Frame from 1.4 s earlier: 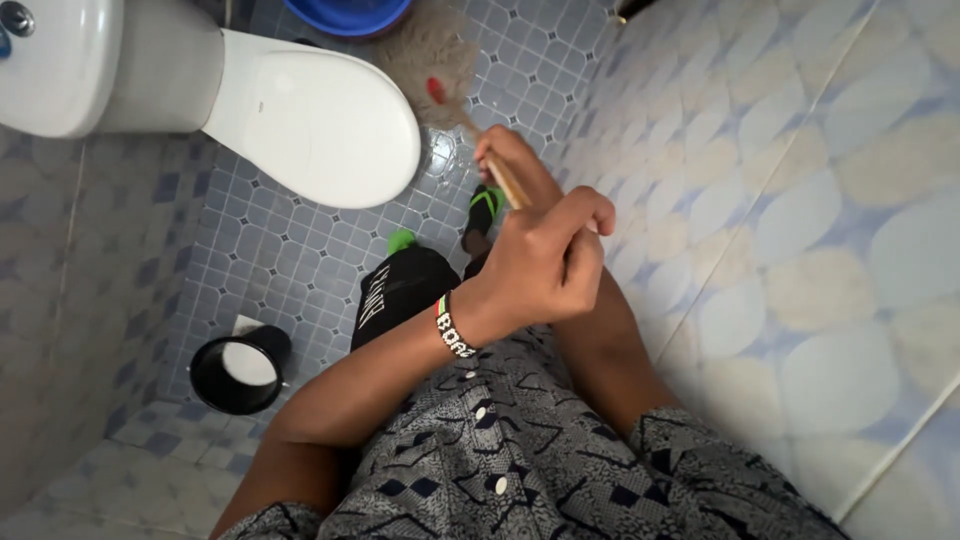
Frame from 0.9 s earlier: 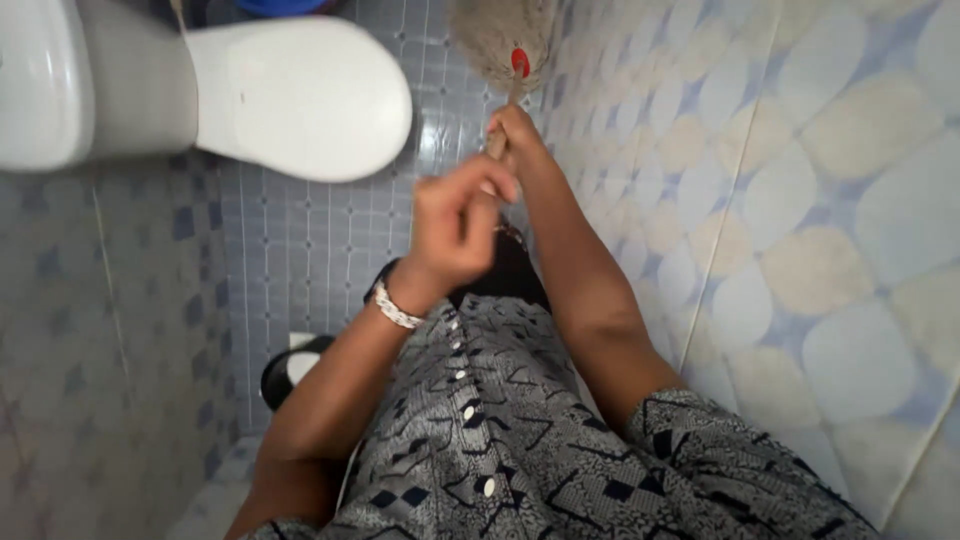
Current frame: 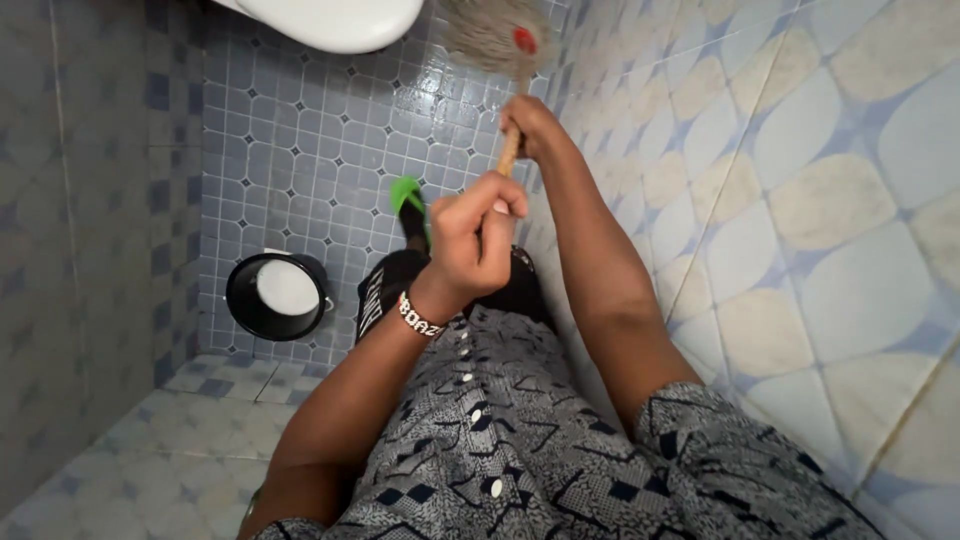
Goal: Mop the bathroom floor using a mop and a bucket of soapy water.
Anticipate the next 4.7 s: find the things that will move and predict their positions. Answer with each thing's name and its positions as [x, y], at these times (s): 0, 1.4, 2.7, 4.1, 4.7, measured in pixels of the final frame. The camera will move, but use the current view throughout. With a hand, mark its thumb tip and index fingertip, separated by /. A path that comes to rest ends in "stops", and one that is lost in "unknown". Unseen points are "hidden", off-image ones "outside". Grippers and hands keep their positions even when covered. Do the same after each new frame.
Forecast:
string mop with wooden handle and red collar: [523, 42] [370, 243] [236, 266] [80, 427] outside
left hand: [498, 198]/[516, 208] [435, 458]/[445, 464] [225, 459]/[240, 464] outside outside
right hand: [504, 117]/[511, 119] [426, 245]/[432, 246] [285, 262]/[290, 262] [555, 304]/[551, 318] [18, 414]/outside

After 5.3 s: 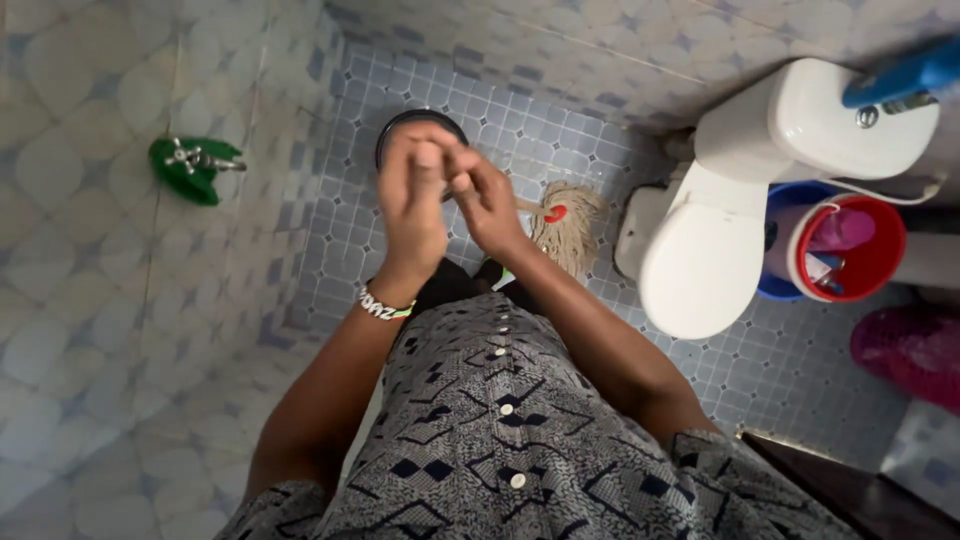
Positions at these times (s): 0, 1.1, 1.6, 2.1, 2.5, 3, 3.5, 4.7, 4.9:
string mop with wooden handle and red collar: [554, 214] [527, 179] [515, 202] [552, 208] [556, 210] [560, 218] [546, 201] [522, 186] [518, 198]
left hand: [429, 147]/[448, 143] [505, 98]/[499, 135] [485, 131]/[506, 150] [514, 135]/[568, 180] [588, 162]/[619, 173] [582, 219]/[605, 170] [713, 458]/[711, 398] [520, 195]/[524, 198] [509, 202]/[512, 207]
right hand: [453, 177]/[448, 159] [505, 155]/[498, 136] [496, 164]/[482, 153] [524, 175]/[515, 176] [562, 177]/[557, 162] [569, 206]/[557, 204] [548, 287]/[571, 269] [523, 253]/[527, 263] [523, 242]/[519, 248]

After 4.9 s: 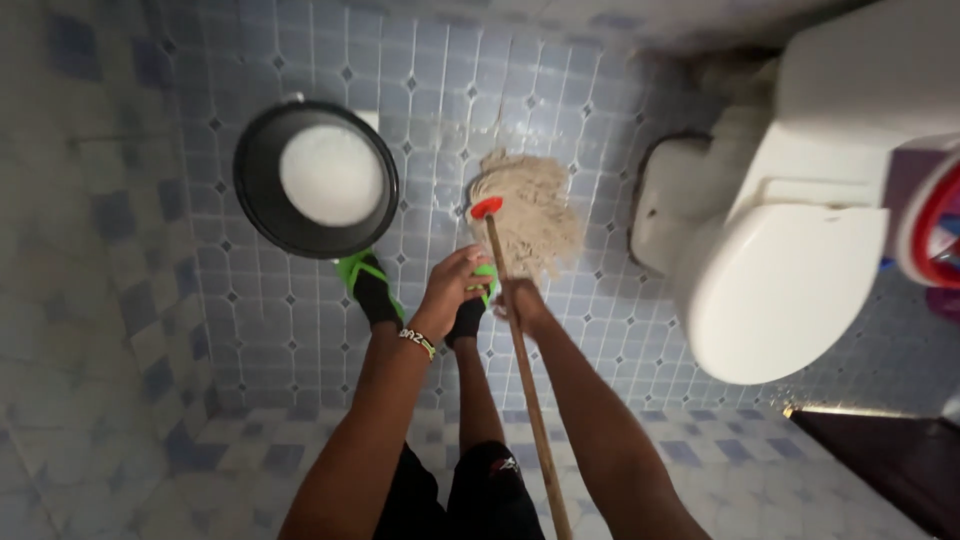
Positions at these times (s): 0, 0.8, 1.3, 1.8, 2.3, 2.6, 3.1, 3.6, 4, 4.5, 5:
string mop with wooden handle and red collar: [487, 210] [460, 195] [320, 181] [298, 172] [340, 173] [346, 167] [357, 183] [322, 191] [321, 176] [342, 167] [337, 186]
left hand: [472, 255]/[479, 250] [453, 198]/[455, 191] [312, 201]/[314, 177] [293, 200]/[303, 188] [303, 207]/[308, 204] [328, 216]/[329, 207] [323, 215]/[328, 209] [280, 187]/[313, 193] [286, 181]/[316, 180] [297, 197]/[317, 205] [293, 195]/[322, 205]
right hand: [505, 279]/[501, 286] [486, 331]/[490, 323] [423, 447]/[440, 405] [371, 274]/[375, 266] [342, 193]/[355, 187] [359, 209]/[348, 194] [352, 199]/[359, 197] [318, 206]/[358, 182] [329, 188]/[335, 197] [329, 168]/[331, 180] [340, 196]/[340, 207]

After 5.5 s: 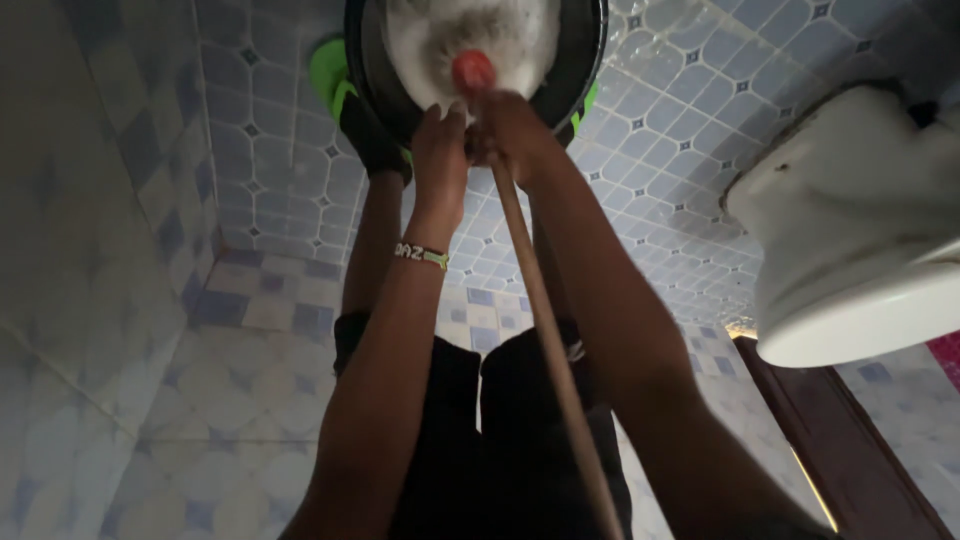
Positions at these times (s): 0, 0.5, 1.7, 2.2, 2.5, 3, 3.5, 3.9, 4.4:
string mop with wooden handle and red collar: [473, 71] [483, 178] [547, 260] [503, 241] [497, 228] [516, 237] [556, 284] [542, 286] [519, 238]
left hand: [458, 105]/[468, 108] [484, 129]/[476, 91] [461, 5]/outside [501, 54]/[467, 21] [503, 45]/[491, 6] [464, 18]/outside [431, 39]/outside [530, 84]/[527, 50] [523, 56]/[527, 22]
right hand: [475, 101]/[470, 116] [496, 205]/[480, 210] [556, 157]/[468, 142] [483, 151]/[478, 131] [466, 143]/[536, 86] [495, 152]/[488, 116] [553, 185]/[490, 177] [542, 173]/[464, 186] [489, 167]/[473, 157]

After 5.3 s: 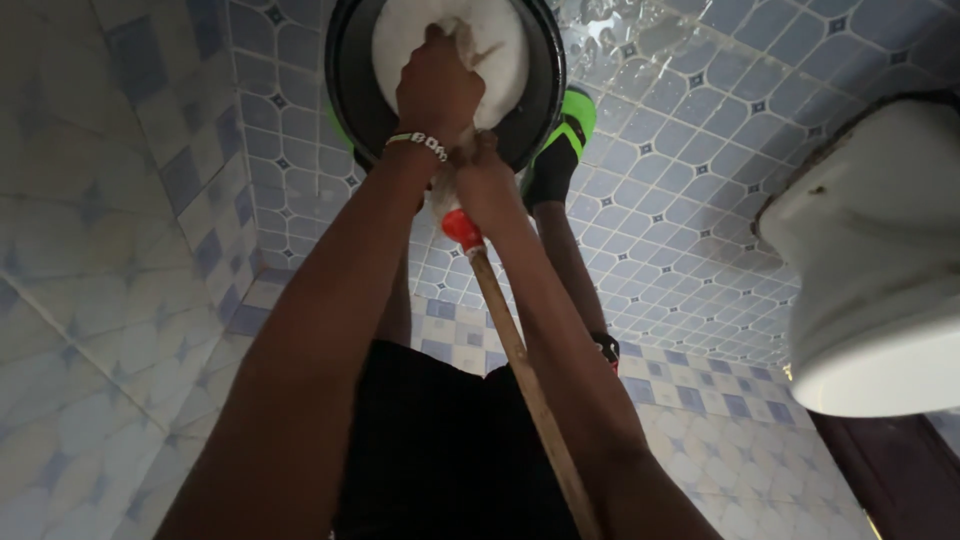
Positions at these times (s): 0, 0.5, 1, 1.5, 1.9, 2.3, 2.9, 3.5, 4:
string mop with wooden handle and red collar: [462, 228] [458, 248] [484, 303] [498, 347] [479, 317] [476, 256] [460, 224] [463, 219] [454, 283]
left hand: [462, 73]/[441, 40] [410, 33]/[416, 5] [345, 35]/[499, 1] [455, 175]/[471, 91] [488, 193]/[505, 129] [506, 153]/[513, 97] [479, 107]/[474, 55] [479, 93]/[467, 66] [491, 134]/[478, 108]
right hand: [457, 153]/[472, 143] [451, 150]/[419, 166] [489, 189]/[410, 195] [471, 251]/[417, 245] [437, 256]/[419, 214] [456, 218]/[441, 202] [437, 165]/[435, 153] [454, 152]/[450, 141] [420, 177]/[440, 125]

